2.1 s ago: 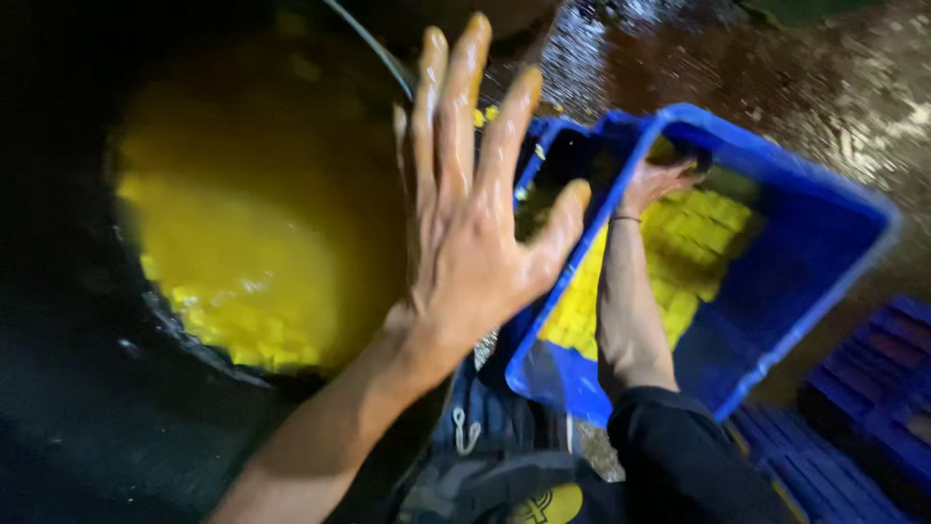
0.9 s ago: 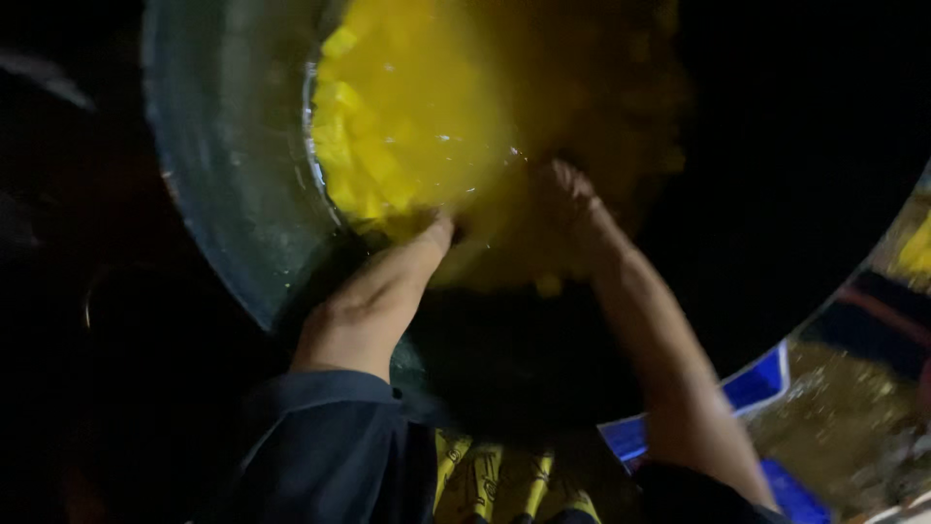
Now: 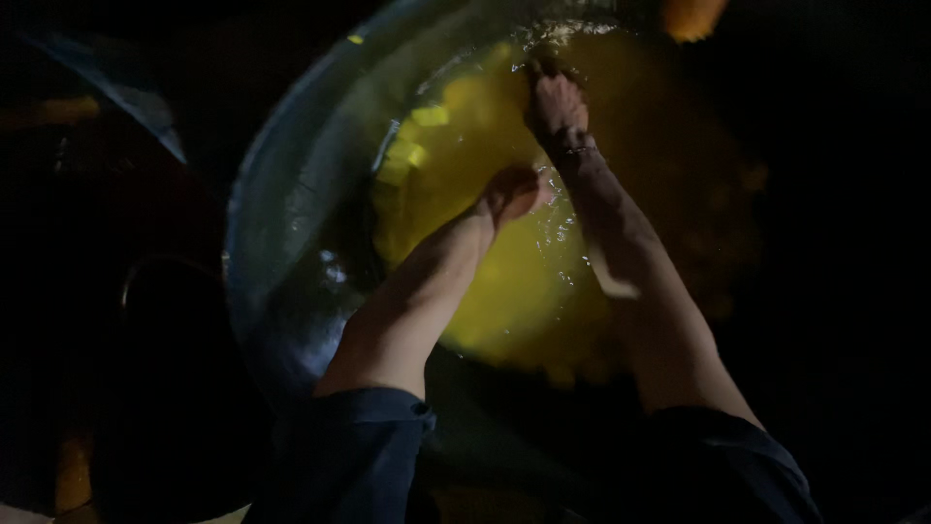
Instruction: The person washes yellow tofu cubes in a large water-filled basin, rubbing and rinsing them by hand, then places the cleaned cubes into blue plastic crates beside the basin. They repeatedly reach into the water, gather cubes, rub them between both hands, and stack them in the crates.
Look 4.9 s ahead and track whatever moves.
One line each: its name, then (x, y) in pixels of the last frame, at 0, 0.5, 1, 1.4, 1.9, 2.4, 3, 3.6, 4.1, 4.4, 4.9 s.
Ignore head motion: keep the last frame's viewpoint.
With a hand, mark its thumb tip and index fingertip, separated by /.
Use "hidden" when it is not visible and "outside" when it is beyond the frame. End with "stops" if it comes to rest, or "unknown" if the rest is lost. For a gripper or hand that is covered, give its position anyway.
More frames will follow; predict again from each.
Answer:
bunch of yellow tofu cubes: hidden (531, 170) (556, 171) (548, 203) (530, 208) (583, 165) outside (670, 444) hidden hidden hidden
left hand: (533, 210)/(533, 185) (519, 137)/(545, 144) (538, 146)/(557, 134) (531, 168)/(548, 167) (521, 161)/(540, 162) (571, 123)/(596, 117) (875, 483)/(884, 430) (750, 496)/(842, 478) outside/(843, 504) (578, 299)/(593, 279) (534, 317)/(547, 284)
right hand: (520, 87)/(538, 66) (602, 140)/(591, 129) (587, 151)/(573, 140) (490, 95)/(476, 84) (433, 121)/(430, 103) (600, 191)/(601, 163) outside (686, 440)/(687, 452) (686, 421)/(695, 427) (739, 503)/(748, 486) (558, 334)/(565, 320)

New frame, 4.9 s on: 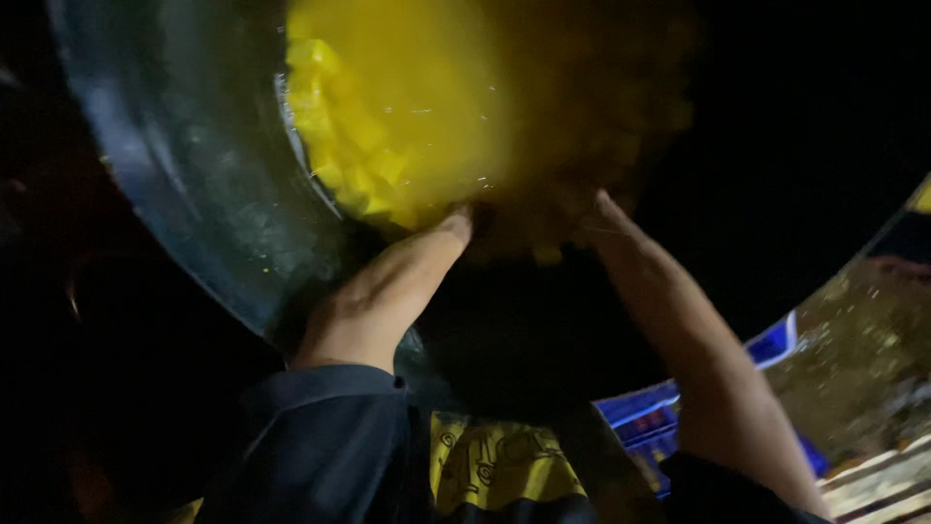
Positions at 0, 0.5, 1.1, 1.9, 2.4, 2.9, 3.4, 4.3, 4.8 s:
bunch of yellow tofu cubes: hidden hidden hidden (488, 42) (452, 46) (431, 37) outside (644, 376) hidden
left hand: (498, 208)/(500, 171) (460, 94)/(451, 77) (455, 85)/(454, 63) (459, 34)/(483, 26) (418, 25)/(444, 12) (400, 25)/(424, 4) outside unknown
right hand: (517, 204)/(521, 188) (526, 111)/(531, 97) outside (474, 56)/outside outside outside (518, 5)/outside (644, 384)/(647, 364) (566, 291)/(568, 287)

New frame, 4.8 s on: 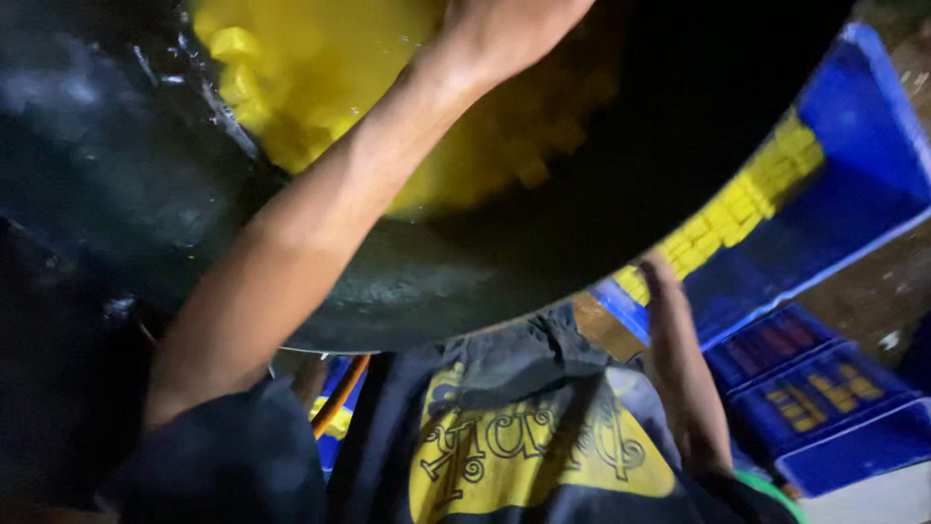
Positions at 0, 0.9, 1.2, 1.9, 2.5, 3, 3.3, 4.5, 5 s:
bunch of yellow tofu cubes: hidden (514, 120) outside outside outside outside outside outside (631, 265)
left hand: (616, 29)/outside (504, 116)/(518, 94) outside outside outside outside outside outside (719, 178)/(697, 126)
right hand: (625, 205)/(628, 200) (518, 78)/(524, 61) outside outside outside outside outside outside (619, 252)/(641, 266)

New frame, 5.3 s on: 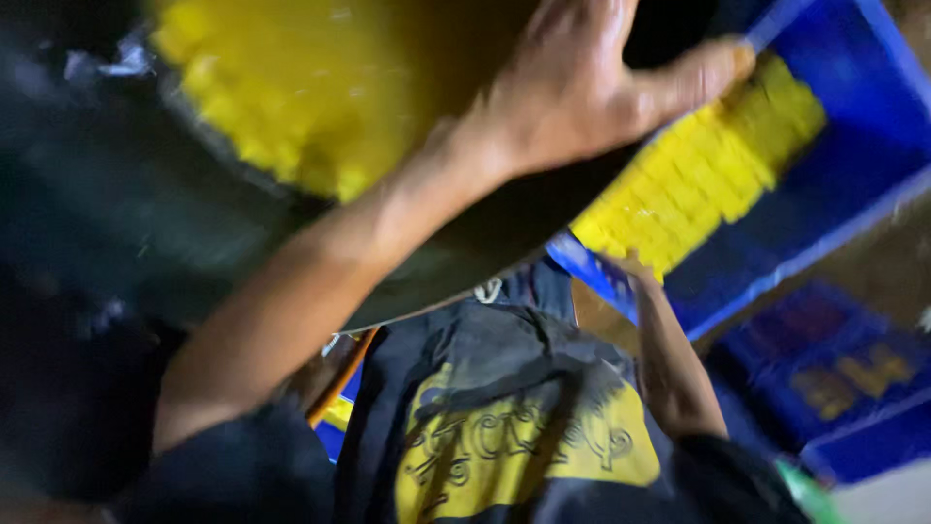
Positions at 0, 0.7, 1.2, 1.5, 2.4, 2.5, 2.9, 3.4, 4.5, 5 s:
bunch of yellow tofu cubes: hidden hidden hidden hidden outside outside outside outside outside (696, 244)
right hand: (598, 237)/(614, 227) outside outside outside outside outside outside outside outside (668, 228)/(694, 232)

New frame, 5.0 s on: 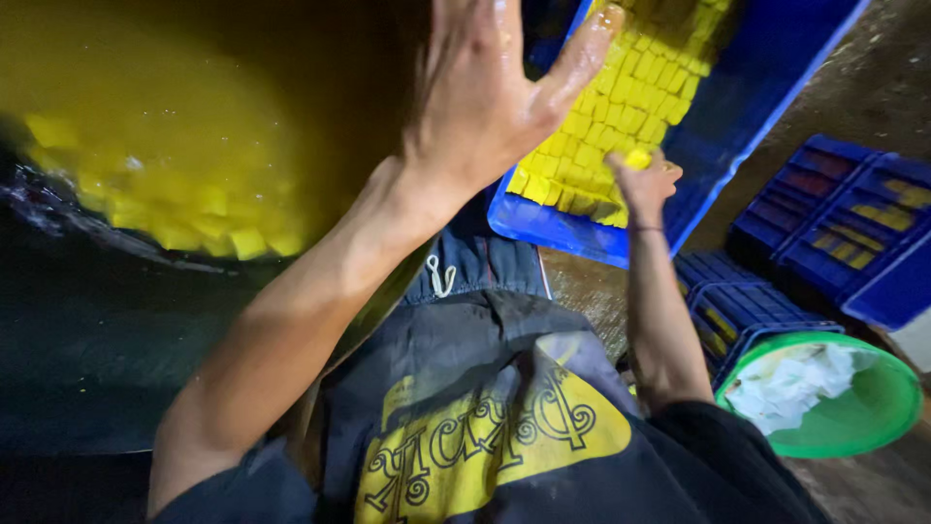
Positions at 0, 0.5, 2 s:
left hand: (601, 42)/outside (347, 60)/outside (369, 16)/(367, 2)
right hand: (604, 156)/(633, 148) (632, 117)/(653, 97) (141, 126)/(107, 120)

